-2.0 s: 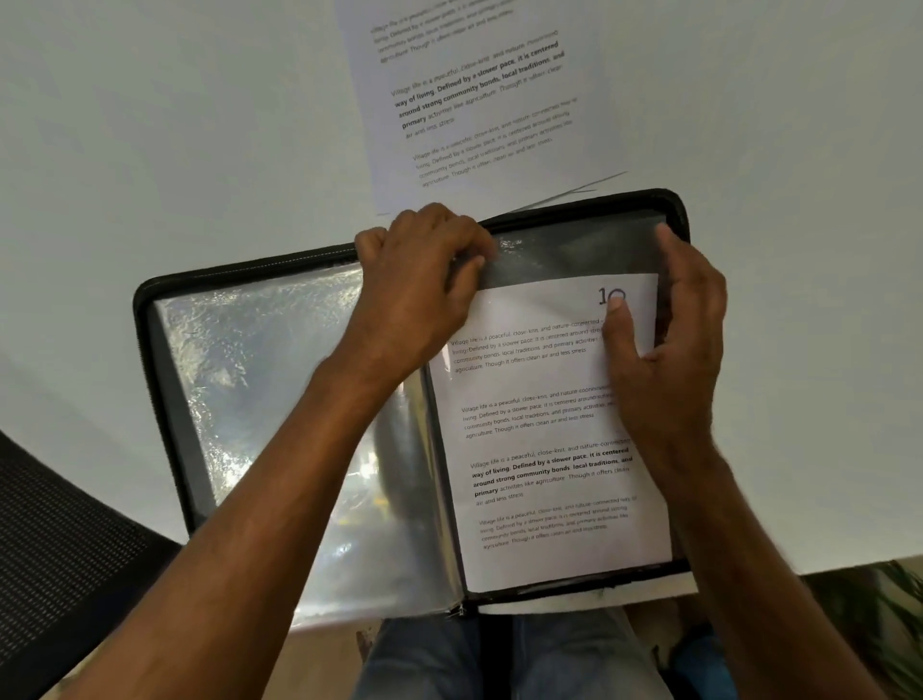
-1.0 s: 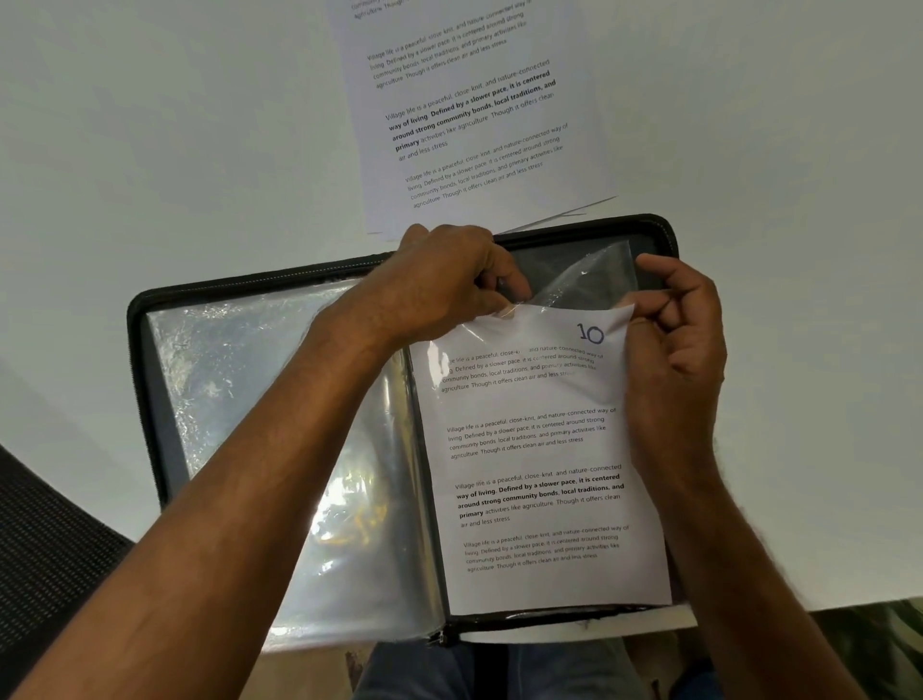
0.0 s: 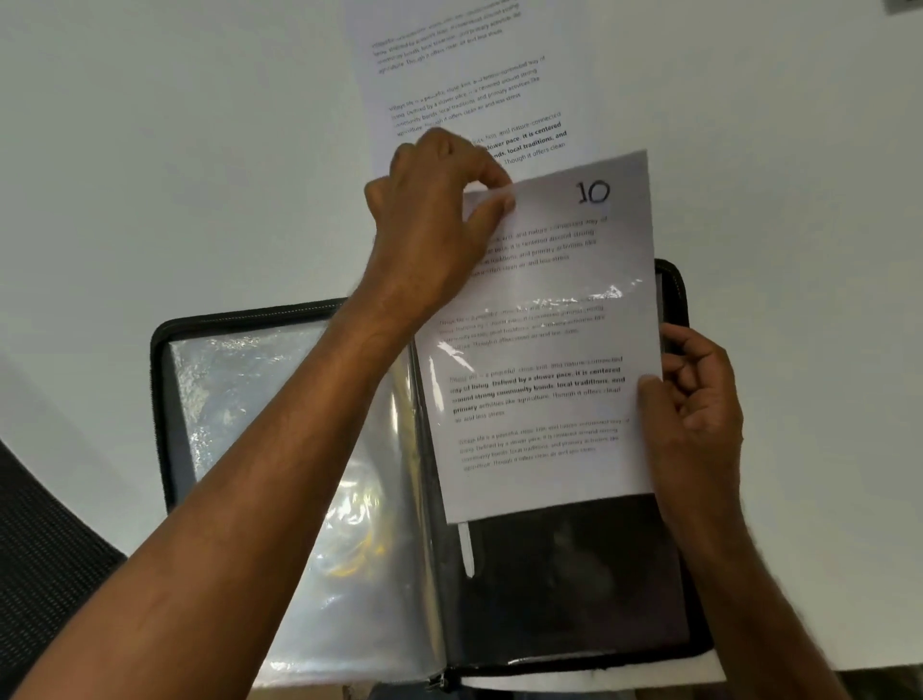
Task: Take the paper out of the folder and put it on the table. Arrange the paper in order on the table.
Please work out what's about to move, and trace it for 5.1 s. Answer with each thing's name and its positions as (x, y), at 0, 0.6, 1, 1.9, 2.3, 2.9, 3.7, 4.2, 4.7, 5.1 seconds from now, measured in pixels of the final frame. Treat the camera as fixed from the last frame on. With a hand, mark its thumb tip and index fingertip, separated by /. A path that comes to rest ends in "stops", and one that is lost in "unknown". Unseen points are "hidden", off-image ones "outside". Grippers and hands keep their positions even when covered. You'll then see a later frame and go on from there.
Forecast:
printed sheet numbered 10: (537, 343) (518, 307) (519, 236) (476, 132) stops
clear plastic sleeve: (548, 476) (540, 475) (542, 475) (552, 472) (555, 457) (491, 499) (557, 478) hidden hidden hidden
bunch of clear plastic sleeves: (310, 498) (310, 498) (310, 498) (310, 498) (310, 498) (318, 495) (438, 504) (540, 446) (543, 465) (537, 467)
left hand: (509, 193)/(507, 184) (406, 245)/(393, 231) (390, 201)/(395, 212) (350, 147)/(348, 124) (296, 361)/(277, 329) (240, 492)/(193, 479) (402, 513)/(412, 504) (606, 510)/(612, 518) (410, 332)/(417, 316) (395, 188)/(356, 179)
right hand: (648, 373)/(667, 336) (632, 377)/(656, 345) (628, 379)/(655, 341) (635, 377)/(653, 330) (629, 392)/(630, 365) (473, 475)/(459, 484) (633, 472)/(625, 451) (695, 494)/(694, 457) (643, 360)/(651, 313) (601, 220)/(643, 176)

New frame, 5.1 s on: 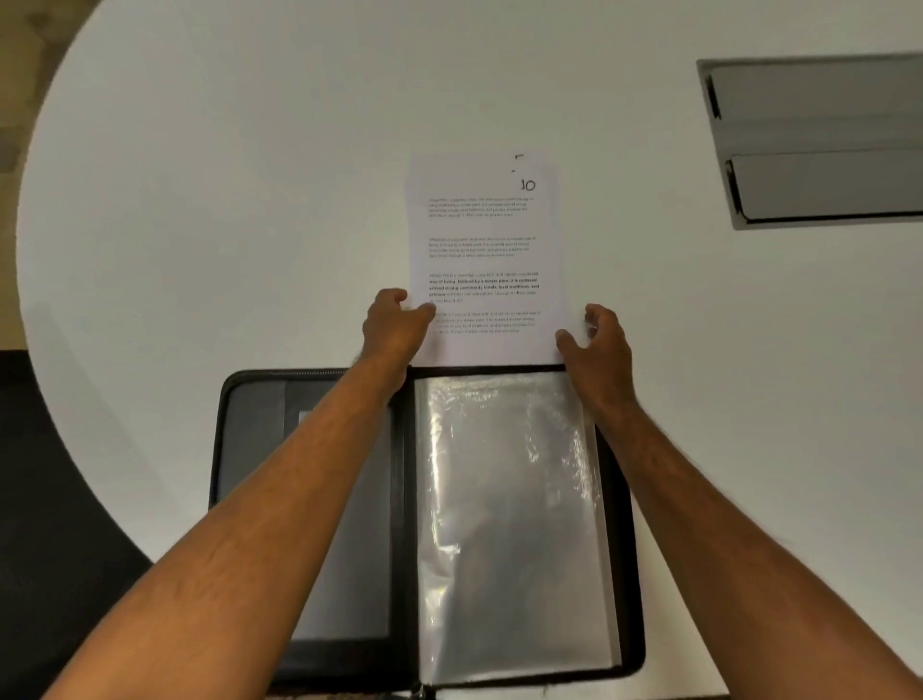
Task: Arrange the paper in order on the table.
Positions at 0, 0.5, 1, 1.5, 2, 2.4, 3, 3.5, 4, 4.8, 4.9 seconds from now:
printed sheet numbered 10: (483, 268) (495, 262) (493, 257) (491, 244) (528, 413) (534, 412) (780, 445) (825, 492) (811, 487) (647, 458) (609, 466)
stack of printed sheets: (483, 263) (495, 256) (493, 251) (492, 240) (529, 410) (535, 407) (788, 443) (833, 495) (819, 490) (653, 461) (614, 469)
left hand: (431, 299)/(402, 288) (449, 275)/(431, 289) (449, 287)/(446, 282) (449, 295)/(448, 279) (469, 465)/(474, 447) (472, 423)/(474, 399) (683, 419)/(691, 382) (721, 442)/(740, 413) (703, 452)/(722, 427) (555, 453)/(564, 431) (522, 470)/(530, 443)
right hand: (562, 332)/(590, 307) (547, 317)/(567, 301) (550, 315)/(571, 296) (631, 295)/(607, 306) (588, 397)/(582, 377) (623, 436)/(619, 403) (856, 530)/(879, 499) (874, 575)/(903, 553) (845, 559)/(885, 537) (753, 514)/(732, 515) (717, 516)/(703, 523)

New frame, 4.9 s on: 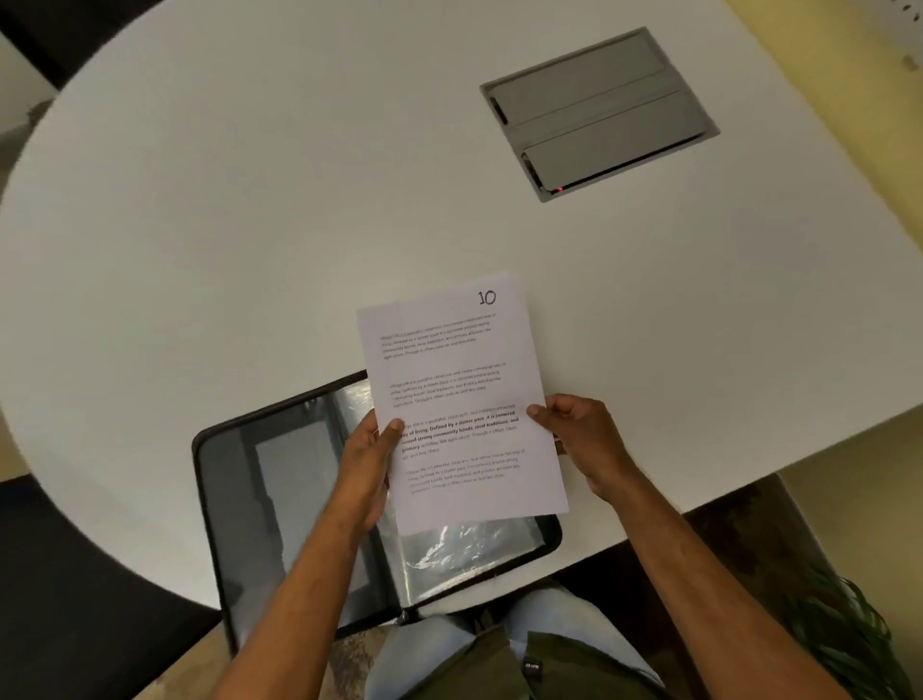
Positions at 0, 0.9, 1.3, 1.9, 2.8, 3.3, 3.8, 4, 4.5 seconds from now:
printed sheet numbered 10: (459, 401) (362, 481) (331, 477) hidden hidden hidden hidden hidden hidden
stack of printed sheets: (459, 401) (367, 479) (331, 477) (296, 535) (239, 509) (255, 466) (261, 468) stops
printed sheet numbered 1: hidden (432, 431) (410, 396) (304, 439) (281, 430) (242, 316) (217, 290) (191, 300) (163, 322)
printed sheet numbered 3: hidden hidden hidden hidden (239, 509) (255, 466) (261, 468) stops
left hand: (399, 424)/(405, 406) (317, 509)/(323, 491) (282, 507)/(275, 483) (272, 488)/(289, 478) (211, 498)/(226, 487) (198, 484)/(211, 473) (209, 489)/(223, 476) stops
right hand: (532, 408)/(526, 416) (452, 429)/(455, 442) (469, 384)/(463, 385) (380, 407)/(388, 407) (351, 392)/(347, 402) (296, 300)/(306, 270) (253, 320)/(265, 279) (229, 332)/(239, 290) (201, 344)/(213, 304)

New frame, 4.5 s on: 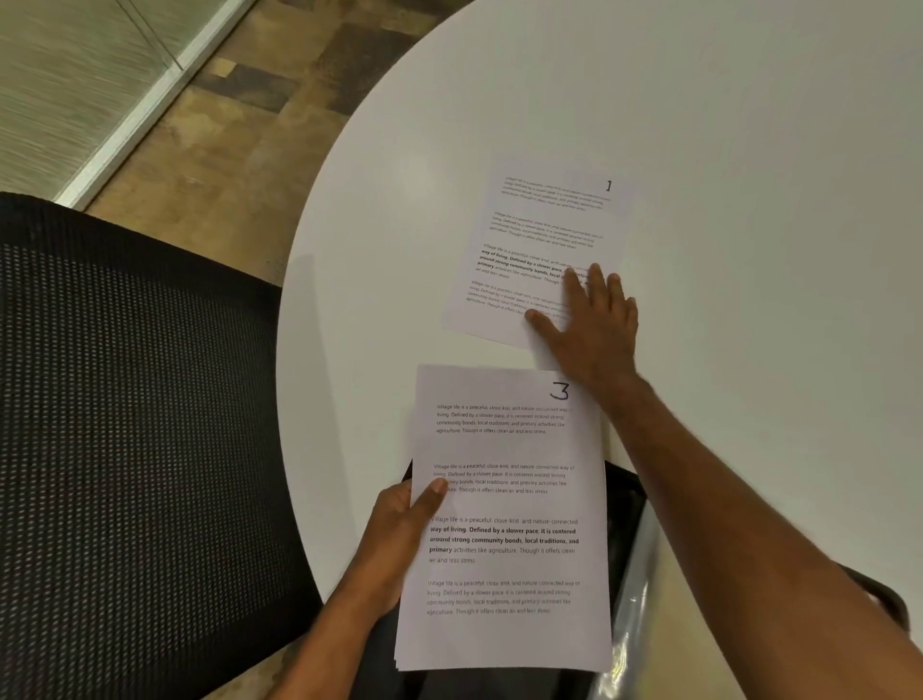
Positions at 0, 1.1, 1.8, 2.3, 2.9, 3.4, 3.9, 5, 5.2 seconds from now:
stack of printed sheets: (505, 517) (546, 540) (537, 537) (536, 539) (534, 542) (538, 541) (530, 533) (533, 548) (534, 548)
printed sheet numbered 2: hidden hidden (653, 546) (663, 534) (664, 539) (669, 540) (682, 491) (709, 343) (704, 323)
printed sheet numbered 3: (505, 517) (546, 540) (527, 533) (528, 538) (525, 540) (531, 540) (527, 536) (526, 550) (526, 550)
left hand: (440, 484)/(457, 477) (473, 491)/(486, 485) (467, 491)/(482, 485) (470, 497)/(482, 487) (469, 496)/(481, 488) (469, 495)/(482, 488) (467, 490)/(479, 483) (473, 498)/(483, 500) (475, 498)/(485, 500)
right hand: (541, 307)/(580, 272) (630, 528)/(657, 563) (673, 524)/(666, 538) (688, 500)/(670, 491) (678, 504)/(682, 500) (676, 510)/(674, 535) (766, 490)/(752, 498) (691, 383)/(742, 353) (690, 364)/(740, 332)

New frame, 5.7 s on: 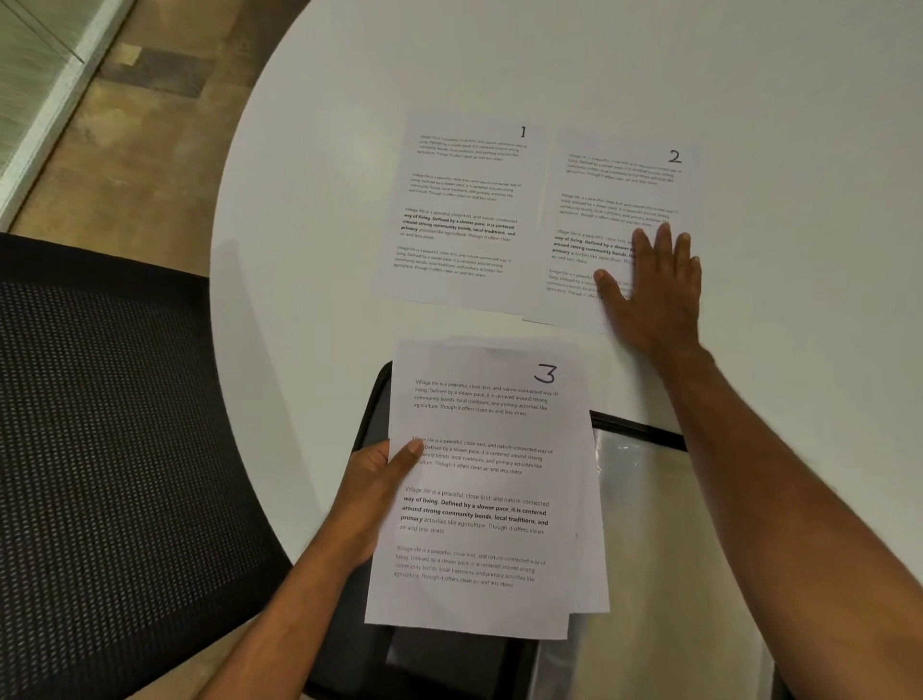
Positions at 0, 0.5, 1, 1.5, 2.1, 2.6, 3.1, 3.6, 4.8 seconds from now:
stack of printed sheets: (482, 488) (496, 484) (610, 462) (576, 461) (655, 461) (670, 453) (685, 449) (692, 456) (779, 504)
printed sheet numbered 3: (475, 491) (490, 487) (608, 461) (706, 450) (793, 366) (811, 296) (786, 261) (789, 242) (789, 242)
printed sheet numbered 4: hidden hidden hidden hidden (670, 471) (688, 463) (706, 463) (712, 473) (808, 527)
left hand: (421, 447)/(435, 448) (432, 450)/(445, 442) (530, 427)/(531, 414) (600, 419)/(542, 353) (601, 412)/(605, 393) (610, 411)/(608, 394) (632, 407)/(625, 384) (638, 411)/(640, 385) (682, 469)/(684, 434)
right hand: (605, 274)/(647, 236) (623, 384)/(625, 362) (720, 467)/(701, 443) (811, 464)/(805, 461) (899, 372)/(899, 377) (842, 320)/(894, 292) (760, 308)/(815, 272) (818, 341)/(844, 312) (912, 527)/(900, 508)

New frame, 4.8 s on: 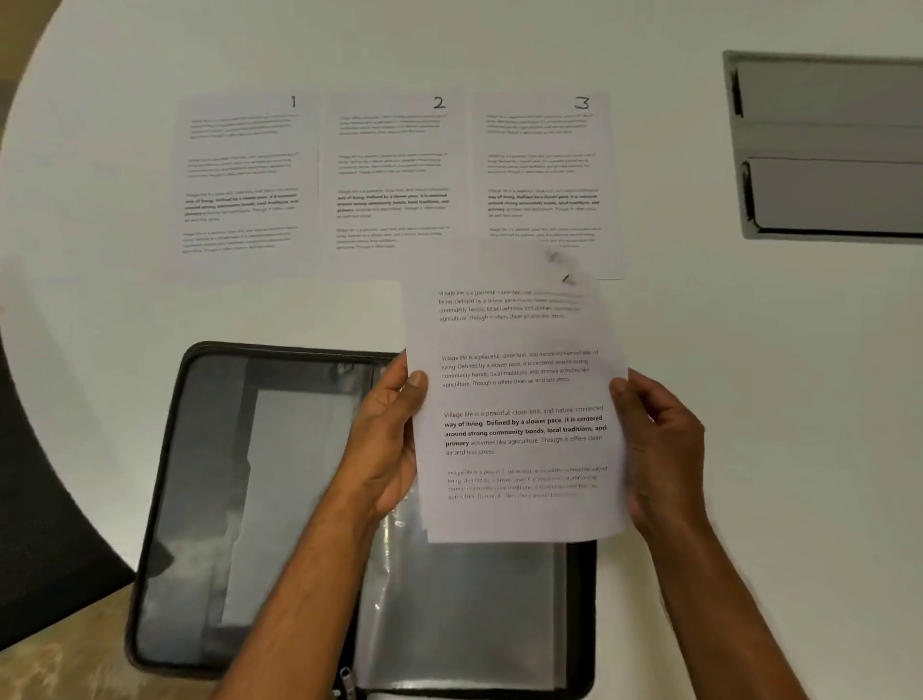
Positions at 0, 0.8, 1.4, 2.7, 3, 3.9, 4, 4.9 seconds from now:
printed sheet numbered 10: hidden (575, 317) (574, 296) (566, 382) (534, 384) (656, 376) (673, 370) (664, 336)
stack of printed sheets: (516, 393) (575, 317) (574, 296) (566, 382) (554, 388) (662, 377) (679, 370) (694, 345)
printed sheet numbered 4: (522, 404) (695, 248) (705, 185) (710, 171) stops
left hand: (426, 380)/(435, 351) (519, 298)/(529, 270) (520, 285)/(527, 262) (479, 360)/(474, 338) (458, 377)/(455, 350) (564, 376)/(569, 351) (577, 372)/(582, 346) (584, 349)/(583, 326)
right hand: (619, 386)/(616, 374) (773, 242)/(781, 244) (677, 248)/(707, 213) (658, 365)/(658, 382) (668, 414)/(628, 395) (777, 381)/(781, 390) (789, 374)/(807, 391) (844, 330)/(799, 326)

